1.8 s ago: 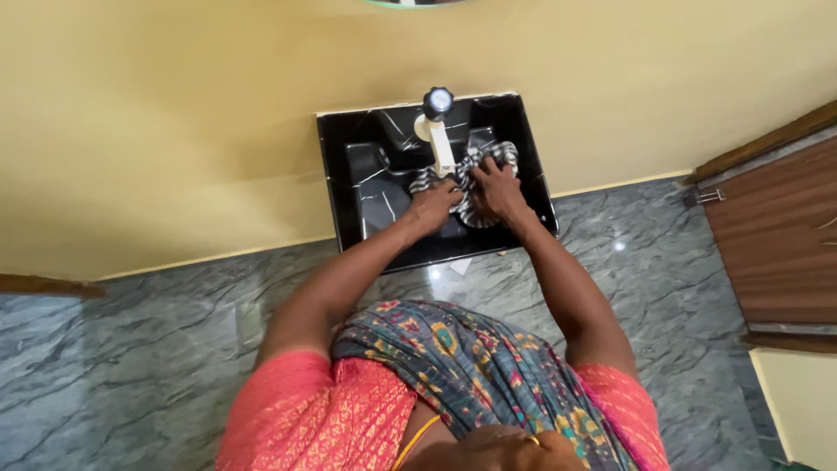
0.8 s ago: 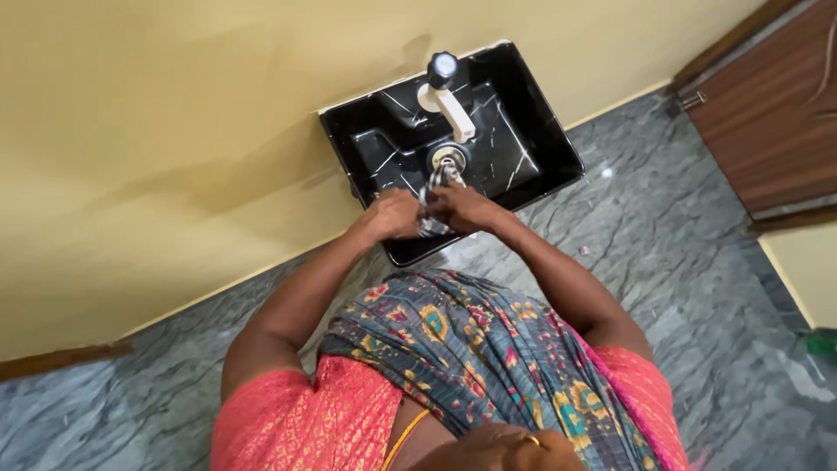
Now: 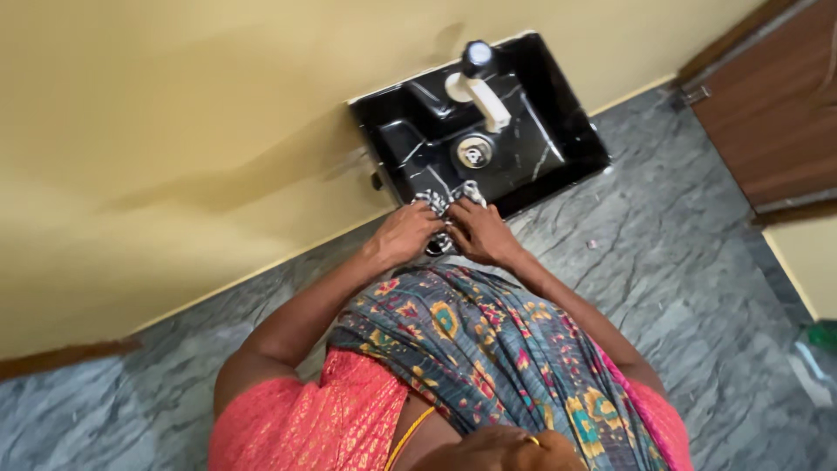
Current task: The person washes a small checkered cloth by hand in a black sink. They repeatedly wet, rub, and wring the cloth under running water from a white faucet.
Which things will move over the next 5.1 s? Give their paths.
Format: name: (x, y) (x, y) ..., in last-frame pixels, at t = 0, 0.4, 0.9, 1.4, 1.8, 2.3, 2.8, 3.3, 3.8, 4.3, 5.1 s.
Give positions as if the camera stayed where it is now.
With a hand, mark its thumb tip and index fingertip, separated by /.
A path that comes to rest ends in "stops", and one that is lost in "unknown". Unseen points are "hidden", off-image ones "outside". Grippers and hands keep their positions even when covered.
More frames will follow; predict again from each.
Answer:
black-and-white checkered cloth: (445, 212) (409, 153) (428, 90) (423, 108) (413, 138) (413, 103) (446, 93) (465, 87) (484, 137) (507, 162) (481, 202)
left hand: (428, 234)/(439, 227) (396, 169)/(407, 150) (428, 141)/(426, 108) (436, 162)/(431, 131) (441, 177)/(441, 141) (439, 171)/(415, 120) (455, 155)/(452, 125) (482, 119)/(478, 102) (499, 174)/(501, 156) (501, 202)/(526, 191) (474, 234)/(490, 228)
right hand: (450, 230)/(450, 215) (443, 189)/(433, 156) (440, 122)/(435, 86) (449, 148)/(435, 118) (456, 143)/(441, 122) (420, 116)/(401, 94) (458, 119)/(454, 110) (489, 94)/(472, 69) (506, 147)/(490, 129) (538, 185)/(553, 154) (476, 235)/(487, 219)

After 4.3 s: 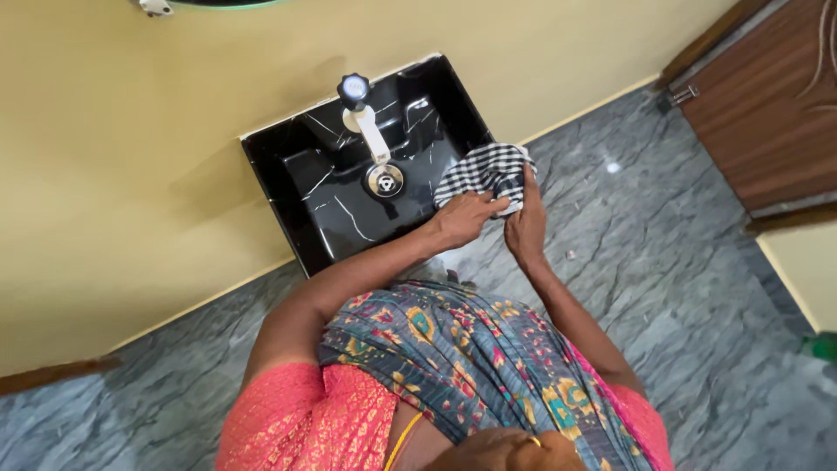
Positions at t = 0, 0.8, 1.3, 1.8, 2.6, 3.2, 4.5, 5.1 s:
black-and-white checkered cloth: (485, 175) (463, 215) (450, 203) (400, 162) (389, 165) (432, 151) (450, 168) (429, 171)
left hand: (482, 215)/(505, 203) (456, 247)/(472, 240) (423, 217)/(434, 199) (407, 202)/(392, 179) (404, 211)/(402, 209) (427, 203)/(437, 170) (447, 208)/(462, 199) (428, 219)/(433, 209)
right hand: (515, 196)/(528, 165) (461, 248)/(472, 231) (465, 238)/(468, 227) (423, 201)/(411, 165) (418, 200)/(405, 189) (447, 174)/(438, 151) (479, 190)/(464, 179) (455, 209)/(436, 186)

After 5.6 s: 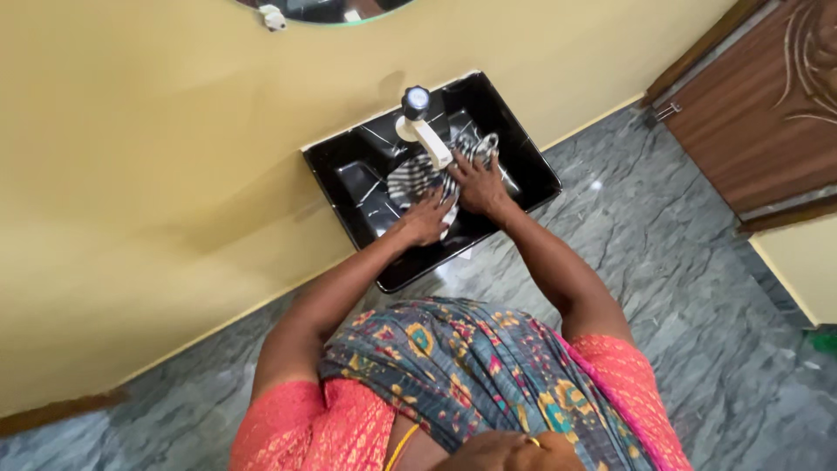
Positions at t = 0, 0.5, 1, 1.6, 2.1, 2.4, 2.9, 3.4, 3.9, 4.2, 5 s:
black-and-white checkered cloth: (438, 175) (430, 162) (463, 195) (444, 235) (452, 250) (462, 244) (493, 206) (479, 152) (444, 108) (440, 109) (435, 163)
left hand: (446, 225)/(453, 194) (446, 213)/(449, 187) (467, 214)/(469, 208) (429, 248)/(432, 241) (440, 289)/(455, 280) (459, 285)/(473, 276) (483, 246)/(498, 234) (488, 191)/(488, 169) (458, 171)/(450, 144) (452, 166)/(447, 141) (427, 201)/(442, 189)
right hand: (459, 192)/(450, 165) (450, 165)/(440, 149) (492, 207)/(490, 191) (454, 251)/(458, 238) (451, 290)/(469, 269) (445, 271)/(471, 255) (500, 240)/(518, 218) (506, 167)/(496, 137) (457, 137)/(445, 108) (452, 140)/(435, 107) (450, 191)/(436, 164)

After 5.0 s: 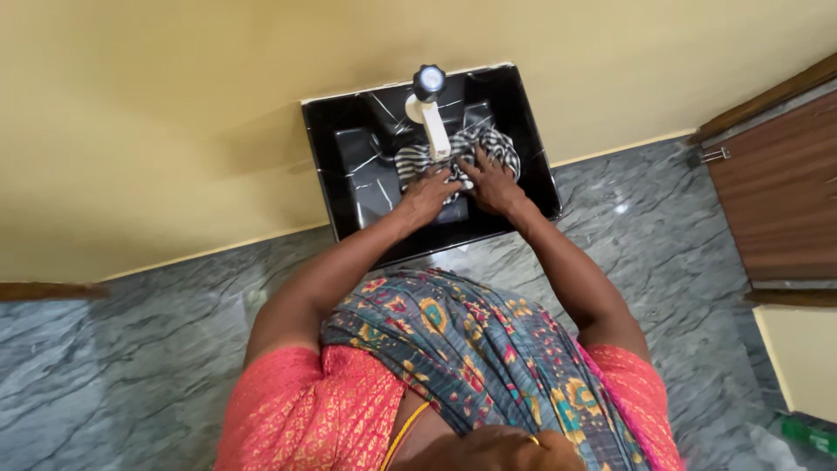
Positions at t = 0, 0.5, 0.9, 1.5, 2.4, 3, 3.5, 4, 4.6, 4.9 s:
black-and-white checkered cloth: (459, 158) (418, 161) (431, 207) (463, 154) (469, 207) (423, 181) (417, 121) (414, 151) (408, 91) (409, 130)
left hand: (441, 195)/(459, 186) (407, 199)/(417, 175) (415, 231)/(422, 226) (478, 210)/(475, 200) (455, 219)/(454, 217) (421, 213)/(426, 201) (419, 157)/(417, 133) (403, 172)/(405, 167) (395, 125)/(395, 99) (413, 167)/(406, 139)
right hand: (466, 190)/(459, 160) (436, 194)/(424, 167) (460, 217)/(430, 213) (469, 163)/(455, 141) (484, 218)/(479, 201) (432, 217)/(433, 186) (416, 157)/(423, 123) (436, 176)/(416, 157) (413, 128)/(408, 96) (435, 166)/(414, 135)

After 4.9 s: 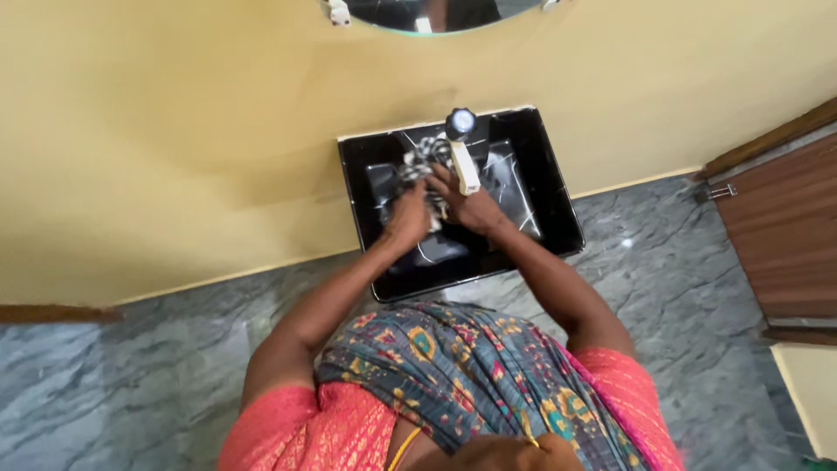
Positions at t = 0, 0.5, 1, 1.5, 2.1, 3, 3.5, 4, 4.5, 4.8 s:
black-and-white checkered cloth: (425, 170) (459, 156) (484, 162) (466, 210) (466, 236) (497, 280) (533, 260) (569, 214) (526, 132) (527, 130)
left hand: (428, 206)/(422, 178) (474, 214)/(452, 179) (475, 209)/(486, 191) (428, 236)/(453, 218) (436, 258)/(445, 252) (478, 304)/(490, 293) (524, 284)/(542, 267) (549, 247)/(564, 230) (529, 182)/(529, 142) (511, 177)/(523, 145)
right hand: (450, 206)/(430, 176) (460, 180)/(442, 150) (495, 189)/(496, 182) (465, 244)/(469, 213) (467, 258)/(457, 245) (462, 310)/(469, 286) (518, 286)/(526, 268) (570, 243)/(576, 217) (544, 155)/(542, 120) (536, 161)/(528, 122)

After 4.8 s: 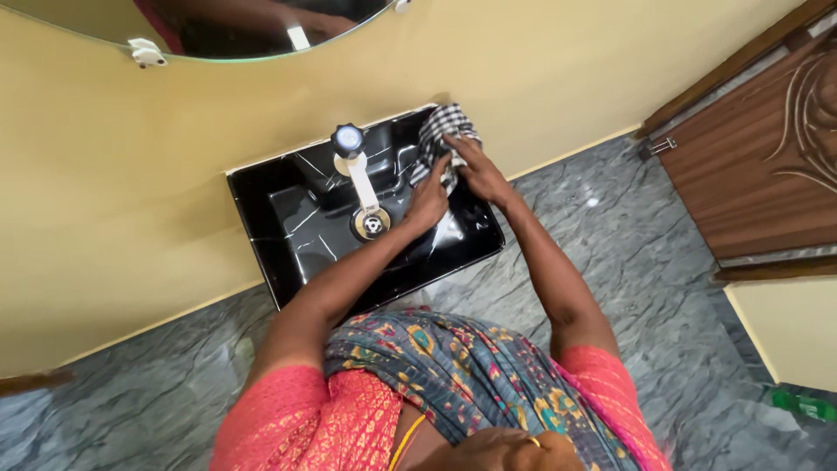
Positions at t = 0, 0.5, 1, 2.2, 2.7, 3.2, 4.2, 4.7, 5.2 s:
black-and-white checkered cloth: (446, 141) (472, 213) (438, 257) (454, 283) (489, 225) (467, 169) (461, 192) (456, 208) (447, 181)
left hand: (441, 189)/(446, 155) (439, 251)/(462, 244) (393, 277)/(420, 270) (432, 320)/(465, 291) (459, 256)/(464, 234) (462, 214)/(456, 179) (421, 220)/(430, 213) (436, 249)/(434, 217) (446, 230)/(434, 194)
right hand: (459, 171)/(444, 134) (481, 247)/(474, 237) (446, 288)/(431, 275) (422, 309)/(434, 285) (484, 267)/(471, 233) (468, 188)/(459, 155) (468, 212)/(462, 200) (436, 222)/(457, 195) (439, 199)/(439, 171)

